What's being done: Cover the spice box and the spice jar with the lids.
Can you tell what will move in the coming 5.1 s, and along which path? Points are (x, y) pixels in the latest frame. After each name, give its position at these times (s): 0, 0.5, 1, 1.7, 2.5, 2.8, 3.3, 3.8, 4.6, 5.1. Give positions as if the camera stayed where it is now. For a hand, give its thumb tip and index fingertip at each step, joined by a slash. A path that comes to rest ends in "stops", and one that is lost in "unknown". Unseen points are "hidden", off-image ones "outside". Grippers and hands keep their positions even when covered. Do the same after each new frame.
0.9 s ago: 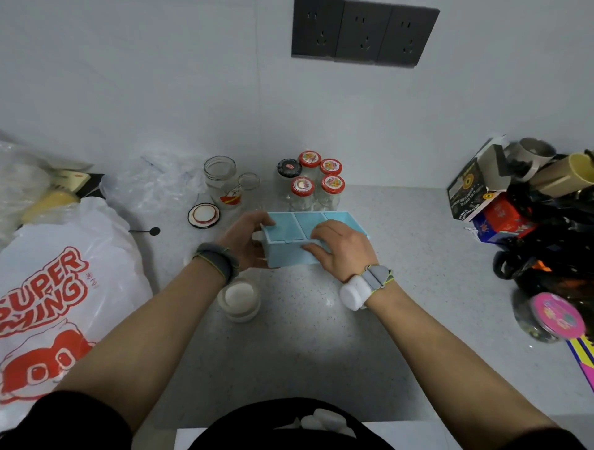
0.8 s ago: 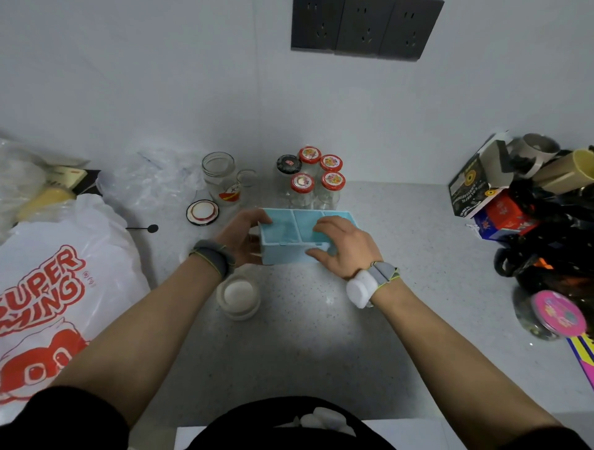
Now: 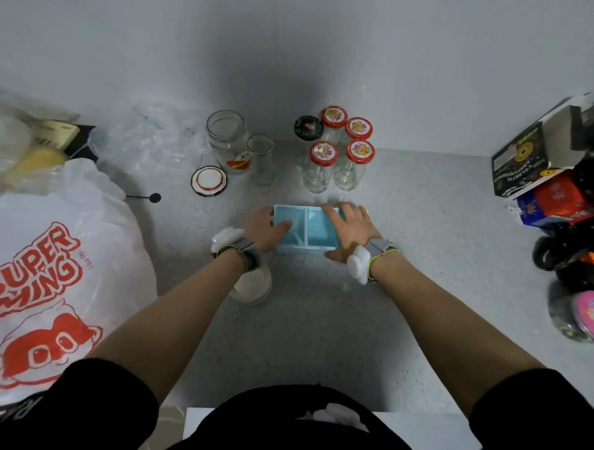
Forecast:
round spice jar with beige rim: (251, 284) (251, 284) (250, 283) (335, 291) (338, 289) (329, 287) (308, 284) (309, 282) (307, 286) (299, 283)
beige jar lid with attached spoon: hidden (385, 276) (385, 276) (396, 270) (363, 271) (362, 270) (360, 268) (370, 266) (319, 287) (309, 289)
left hand: (291, 218)/(281, 214) (222, 271)/(232, 254) (267, 297)/(248, 264) (343, 317)/(335, 273) (353, 314)/(338, 270) (345, 314)/(324, 265) (327, 310)/(306, 264) (325, 307)/(306, 262) (323, 316)/(306, 257) (311, 315)/(307, 251)
right hand: (325, 255)/(325, 203) (270, 276)/(267, 246) (278, 282)/(280, 255) (387, 283)/(403, 277) (352, 274)/(369, 283) (350, 269)/(363, 285) (354, 265)/(367, 273) (367, 273)/(380, 261) (324, 275)/(314, 262) (316, 286)/(322, 269)

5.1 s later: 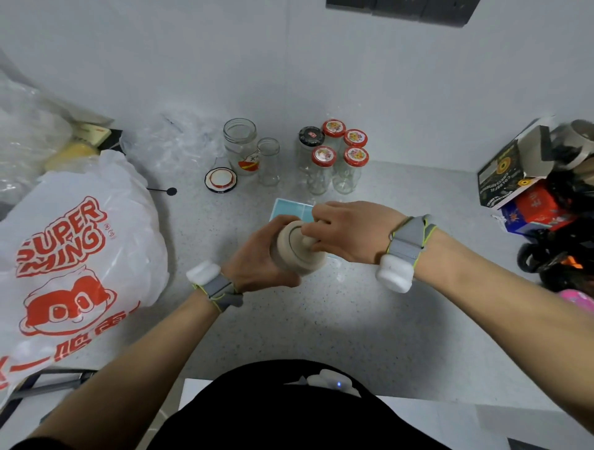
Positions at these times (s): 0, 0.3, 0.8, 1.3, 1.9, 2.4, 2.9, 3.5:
light blue three-compartment spice box: (297, 211) (297, 211) (297, 211) (297, 211) (297, 211) (297, 211) (297, 211) (311, 220)
round spice jar with beige rim: (297, 249) (293, 246) (288, 248) (284, 254) (242, 254) (227, 229) (231, 223) (244, 221)
beige jar lid with attached spoon: (304, 243) (300, 241) (297, 244) (291, 250) (244, 245) (225, 219) (231, 217) (244, 216)
left hand: (306, 275)/(305, 224) (300, 274)/(304, 223) (296, 277)/(294, 223) (294, 280)/(291, 230) (266, 272)/(245, 240) (249, 240)/(227, 217) (249, 234)/(230, 212) (260, 235)/(238, 206)
right hand: (311, 242)/(317, 236) (307, 238)/(317, 234) (297, 240)/(313, 243) (289, 245)/(298, 236) (239, 242)/(248, 237) (238, 221)/(238, 212) (246, 222)/(248, 214) (284, 240)/(296, 196)

